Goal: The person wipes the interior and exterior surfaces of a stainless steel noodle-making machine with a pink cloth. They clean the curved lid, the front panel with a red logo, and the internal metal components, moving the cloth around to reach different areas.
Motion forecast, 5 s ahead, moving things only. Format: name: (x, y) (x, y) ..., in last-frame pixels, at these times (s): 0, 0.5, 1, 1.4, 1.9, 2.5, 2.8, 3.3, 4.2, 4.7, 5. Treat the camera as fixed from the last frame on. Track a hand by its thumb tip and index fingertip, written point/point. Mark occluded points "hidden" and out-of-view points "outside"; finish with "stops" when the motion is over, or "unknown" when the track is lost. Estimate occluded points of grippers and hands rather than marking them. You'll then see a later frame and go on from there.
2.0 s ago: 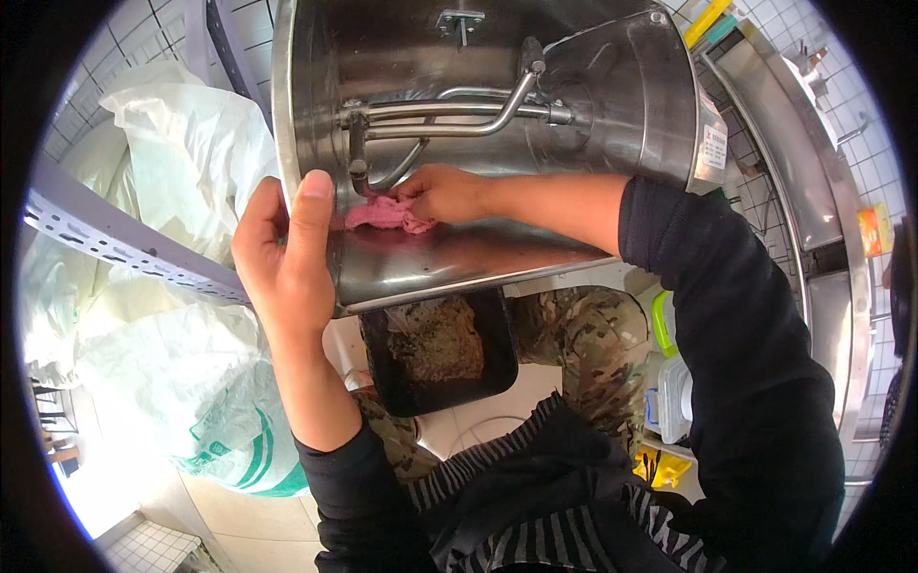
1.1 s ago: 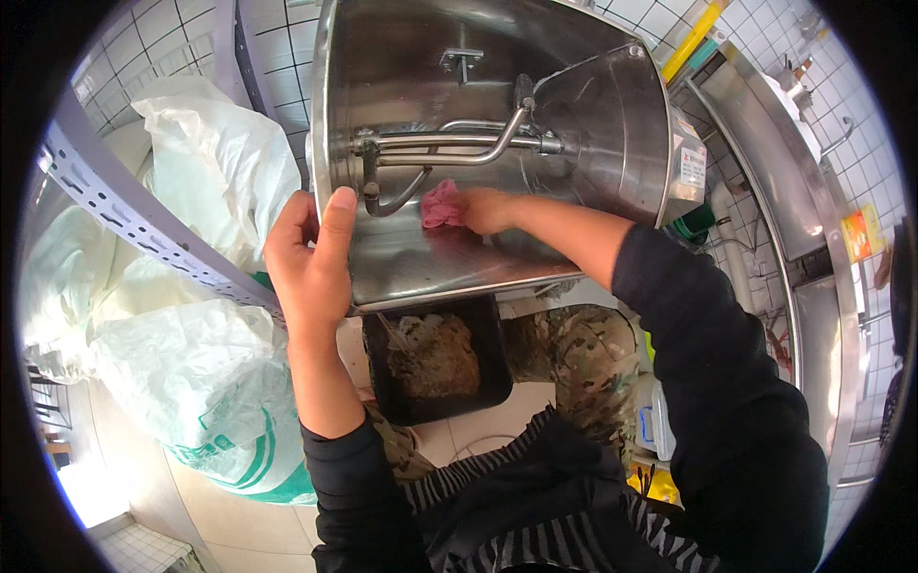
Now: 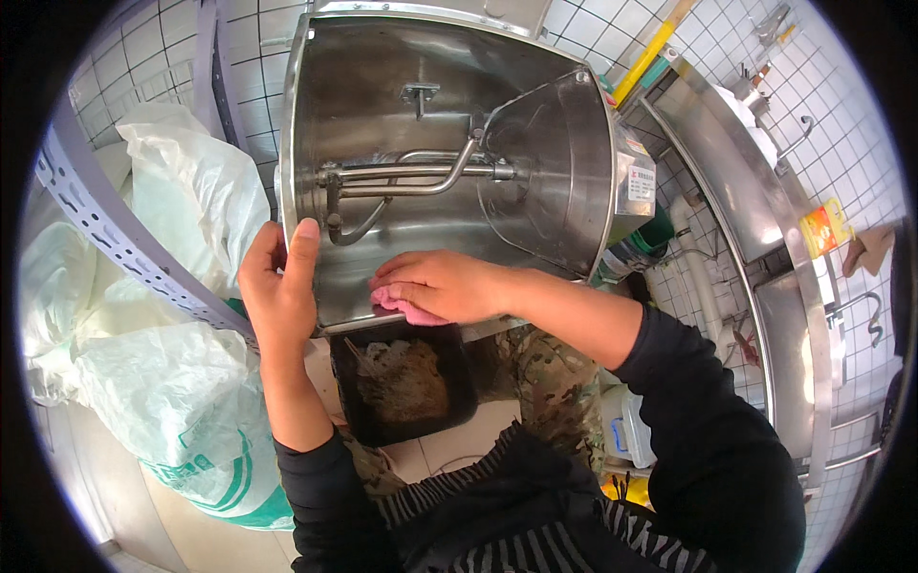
pink cloth: (407, 305) (515, 298) (392, 306) (438, 241) (551, 228) (557, 218) (610, 211) (368, 254) (363, 251) (371, 236) (383, 223)
left hand: (308, 220)/(286, 269) (310, 216)/(289, 266) (273, 214)/(288, 236) (221, 246)/(259, 234) (230, 244)/(249, 236) (216, 238)/(233, 226) (234, 230)/(252, 226) (289, 227)/(297, 231) (304, 226)/(282, 255) (348, 266)/(321, 270) (380, 256)/(354, 246)
right hand: (396, 294)/(389, 299) (517, 300)/(507, 277) (400, 317)/(390, 299) (445, 234)/(427, 208) (536, 222)/(550, 177) (553, 216)/(554, 188) (620, 208)/(618, 207) (380, 252)/(393, 248) (374, 231)/(382, 218) (380, 268)/(380, 219) (401, 301)/(387, 236)

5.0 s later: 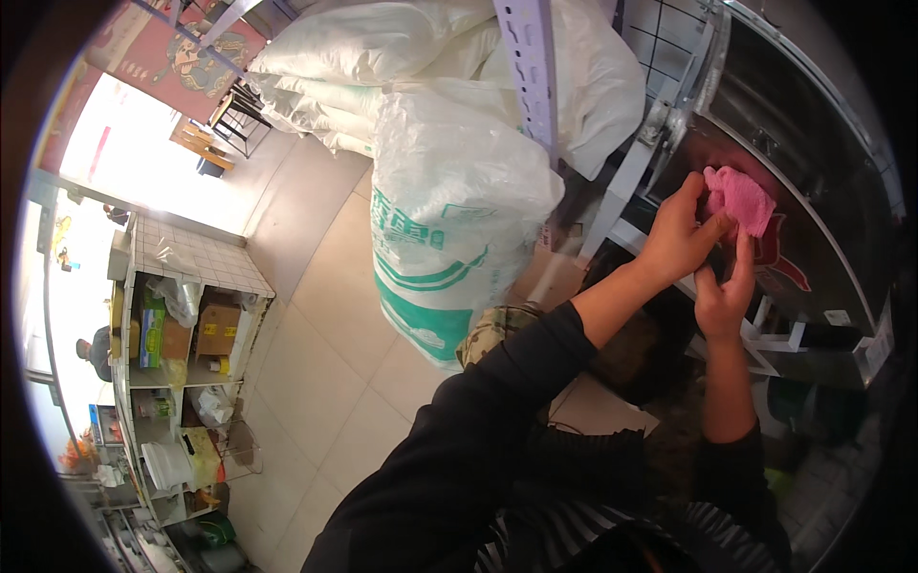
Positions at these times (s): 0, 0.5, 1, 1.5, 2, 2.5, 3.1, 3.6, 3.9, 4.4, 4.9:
pink cloth: (740, 198) (707, 180) (689, 166) (656, 137) (712, 176) (699, 156) (716, 137) (792, 248) (725, 172) (747, 188) (764, 236)
left hand: (723, 219)/(709, 195) (698, 190)/(688, 174) (691, 174)/(681, 161) (675, 148)/(666, 136) (701, 165)/(699, 150) (706, 144)/(704, 128) (726, 156)/(725, 137) (796, 258)/(800, 240) (738, 178)/(736, 168) (759, 192)/(759, 184) (768, 255)/(774, 248)
right hand: (708, 266)/(734, 210) (741, 293)/(754, 261) (734, 294)/(740, 264) (734, 295)/(738, 266) (734, 295)/(736, 271) (740, 300)/(742, 277) (727, 297)/(726, 278) (703, 309)/(700, 292) (722, 315)/(720, 294) (740, 315)/(738, 295) (733, 317)/(729, 302)

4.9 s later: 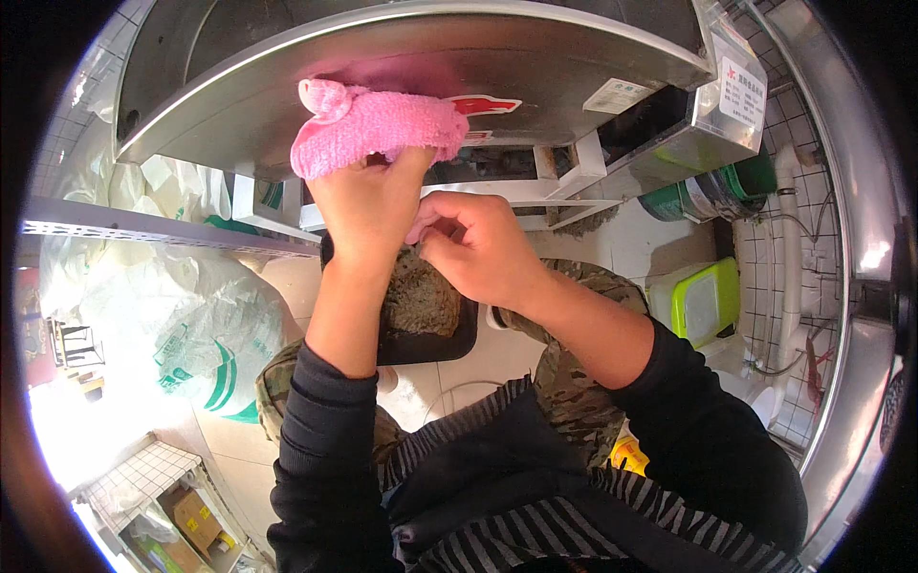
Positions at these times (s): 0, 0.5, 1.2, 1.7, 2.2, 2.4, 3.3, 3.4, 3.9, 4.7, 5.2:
pink cloth: (376, 126) (225, 144) (261, 132) (176, 172) (284, 188) (209, 188) (211, 202) (208, 201) (235, 203) (228, 206) (248, 201)
left hand: (408, 136)/(403, 123) (230, 135)/(223, 124) (267, 123)/(274, 117) (196, 152)/(202, 144) (294, 187)/(305, 183) (223, 180)/(237, 180) (209, 197)/(210, 189) (208, 198)/(209, 190) (235, 196)/(239, 193) (223, 204)/(223, 197) (243, 200)/(243, 192)
right hand: (426, 240)/(408, 229) (415, 231)/(397, 219) (530, 112)/(455, 185) (443, 205)/(449, 249) (431, 225)/(435, 248) (432, 231)/(434, 249) (422, 271)/(421, 271) (423, 273)/(426, 271) (429, 289)/(434, 288) (414, 290)/(417, 289) (422, 290)/(424, 289)

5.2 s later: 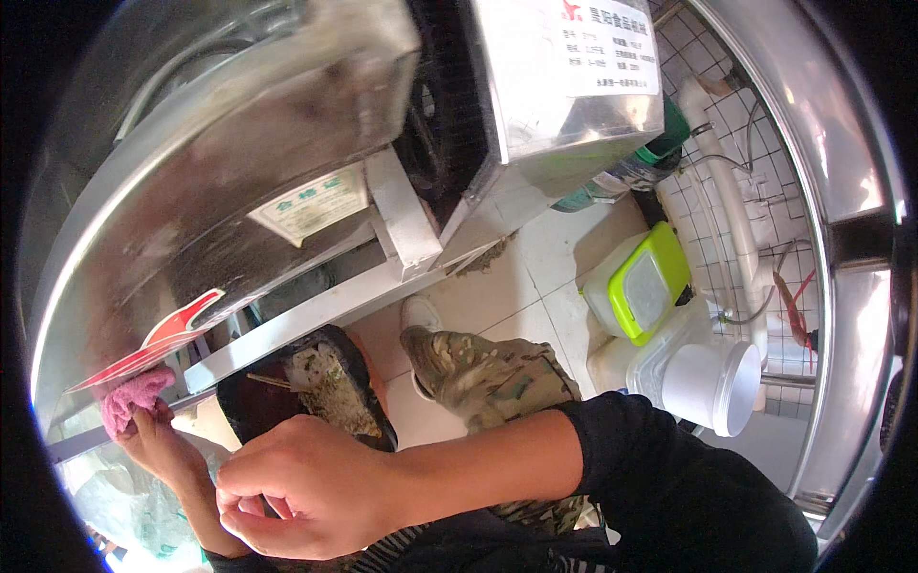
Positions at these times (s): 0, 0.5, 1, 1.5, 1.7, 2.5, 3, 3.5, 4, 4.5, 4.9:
pink cloth: (135, 395) (133, 394) (134, 391) (104, 413) (122, 401) (95, 415) (90, 417) (102, 409) (76, 424) (97, 407) (136, 385)
left hand: (130, 397)/(127, 388) (129, 387)/(134, 380) (134, 392)/(135, 389) (107, 403)/(109, 395) (114, 398)/(119, 393) (95, 407)/(97, 398) (96, 400)/(99, 397) (95, 408)/(97, 397) (82, 413)/(85, 403) (93, 400)/(103, 392) (128, 393)/(128, 381)
right hand: (245, 530)/(254, 517) (242, 522)/(248, 513) (251, 525)/(258, 512) (253, 526)/(262, 512) (250, 528)/(259, 516) (256, 523)/(268, 512) (247, 516)/(265, 509) (252, 518)/(266, 507) (252, 510)/(266, 502) (251, 507)/(265, 499) (248, 499)/(252, 490)

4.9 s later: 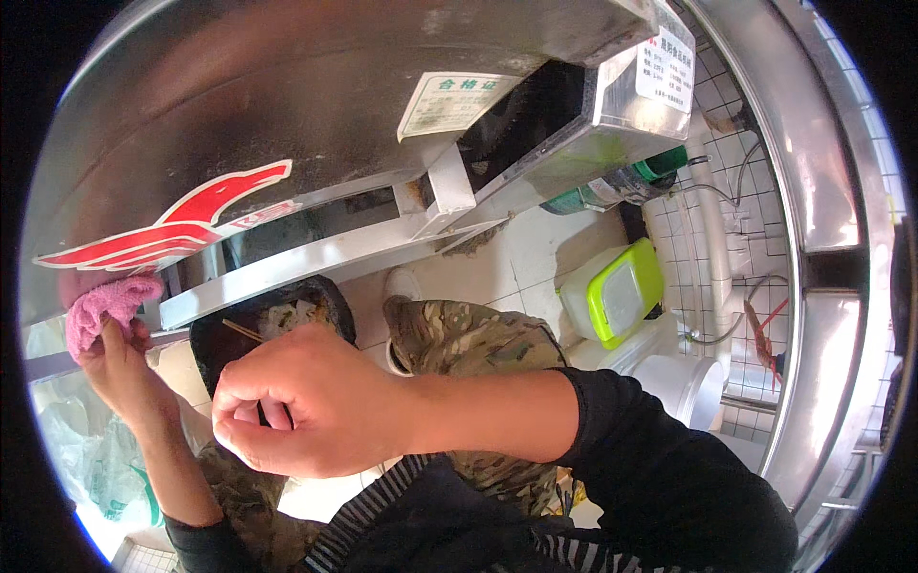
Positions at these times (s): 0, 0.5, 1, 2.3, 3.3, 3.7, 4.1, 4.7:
pink cloth: (109, 307) (121, 301) (103, 309) (109, 310) (117, 306) (43, 332) (61, 308) (60, 313)
left hand: (98, 313)/(101, 301) (111, 309)/(120, 304) (104, 312)/(111, 300) (100, 315)/(105, 312) (127, 305)/(118, 296) (48, 308)/(59, 302) (48, 299)/(68, 290) (72, 278)/(71, 271)
right hand: (235, 439)/(241, 428) (231, 442)/(238, 430) (235, 443)/(246, 433) (230, 436)/(245, 429) (236, 433)/(260, 426) (244, 436)/(248, 426) (235, 435)/(238, 424) (314, 430)/(323, 408)

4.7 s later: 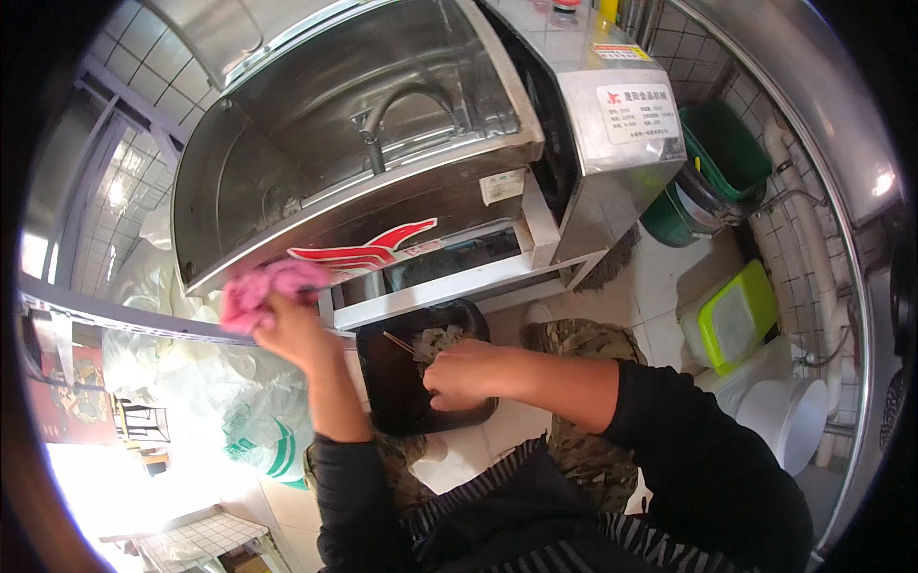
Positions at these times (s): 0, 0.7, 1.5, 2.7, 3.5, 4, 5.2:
pink cloth: (270, 289) (327, 256) (435, 245) (468, 198) (445, 242) (452, 246) (346, 291)
left hand: (284, 272)/(283, 268) (298, 254)/(307, 258) (456, 241)/(444, 241) (476, 198)/(473, 216) (460, 247)/(449, 259) (470, 252)/(461, 258) (345, 278)/(350, 272)
right hand: (444, 403)/(454, 391) (435, 389)/(432, 376) (417, 382)/(406, 365) (413, 371)/(394, 359) (410, 376)/(399, 366) (418, 376)/(409, 368) (429, 395)/(425, 380)

